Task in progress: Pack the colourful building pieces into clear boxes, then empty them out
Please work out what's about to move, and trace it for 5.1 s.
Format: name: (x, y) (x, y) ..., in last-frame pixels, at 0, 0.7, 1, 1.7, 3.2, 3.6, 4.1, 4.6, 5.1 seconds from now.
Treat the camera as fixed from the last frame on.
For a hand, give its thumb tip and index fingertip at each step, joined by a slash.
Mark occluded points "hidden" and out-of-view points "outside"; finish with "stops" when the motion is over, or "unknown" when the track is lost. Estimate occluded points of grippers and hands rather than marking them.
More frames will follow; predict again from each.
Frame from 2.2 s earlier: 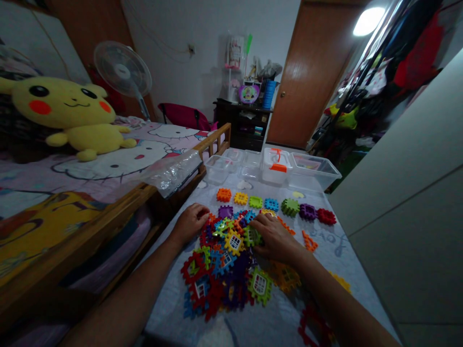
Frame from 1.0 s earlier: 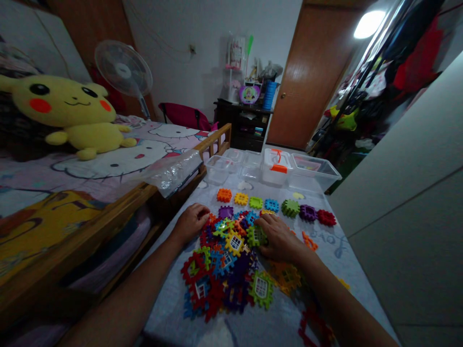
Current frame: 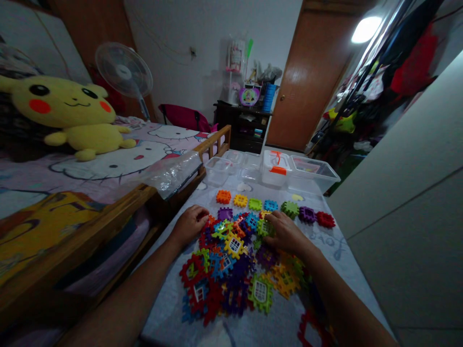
light green window building piece: (264, 228) (265, 202) (254, 200) stops
red window building piece: hidden hidden hidden hidden hidden hidden (261, 217) (268, 225) (264, 229)
right hand: (267, 238)/(264, 222) (264, 212)/(264, 199) (255, 207)/(257, 197) (267, 217)/(264, 215) (271, 222)/(269, 224) (254, 219)/(244, 218) (267, 215)/(263, 214) (272, 221)/(269, 220) (277, 219)/(275, 221)

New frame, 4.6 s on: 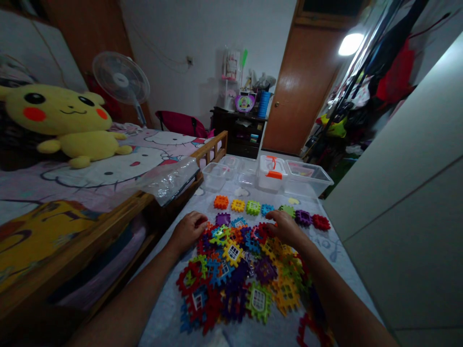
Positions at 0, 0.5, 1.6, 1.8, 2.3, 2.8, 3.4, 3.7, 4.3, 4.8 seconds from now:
red window building piece: (265, 229) (261, 233) (260, 235) (259, 235) (258, 235) (323, 212) (322, 219) stops
right hand: (269, 226)/(266, 225) (274, 223)/(272, 226) (263, 244)/(260, 235) (261, 245)/(259, 236) (260, 245)/(256, 234) (320, 218)/(319, 205) (322, 229)/(318, 214) (321, 232)/(316, 222) stops

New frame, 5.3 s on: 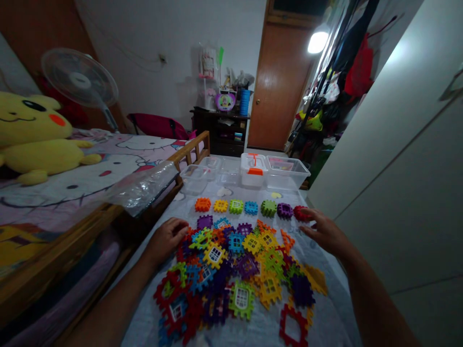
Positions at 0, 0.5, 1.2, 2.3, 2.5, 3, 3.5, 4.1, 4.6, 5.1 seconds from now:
red window building piece: (188, 236) (180, 236) (176, 229) (176, 232) (177, 232) (179, 231) (182, 231) (180, 231) (197, 234) (199, 237)
left hand: (189, 228)/(189, 229) (176, 227)/(181, 225) (181, 238)/(182, 221) (201, 245)/(213, 226) (201, 238)/(201, 223) (204, 237)/(199, 241) (186, 231)/(187, 241) (178, 240)/(183, 222) (194, 247)/(203, 227) (197, 245)/(204, 230)
right hand: (301, 227)/(296, 213) (291, 232)/(288, 228) (289, 234)/(288, 232) stops

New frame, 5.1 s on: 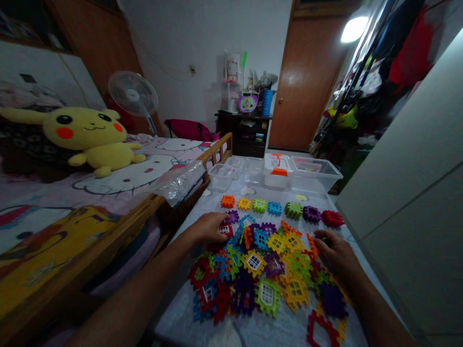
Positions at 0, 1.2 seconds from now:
red window building piece: (226, 230) (267, 235)
left hand: (224, 238)/(230, 225) (267, 248)/(278, 222)
right hand: (315, 239)/(314, 236) (277, 254)/(274, 219)

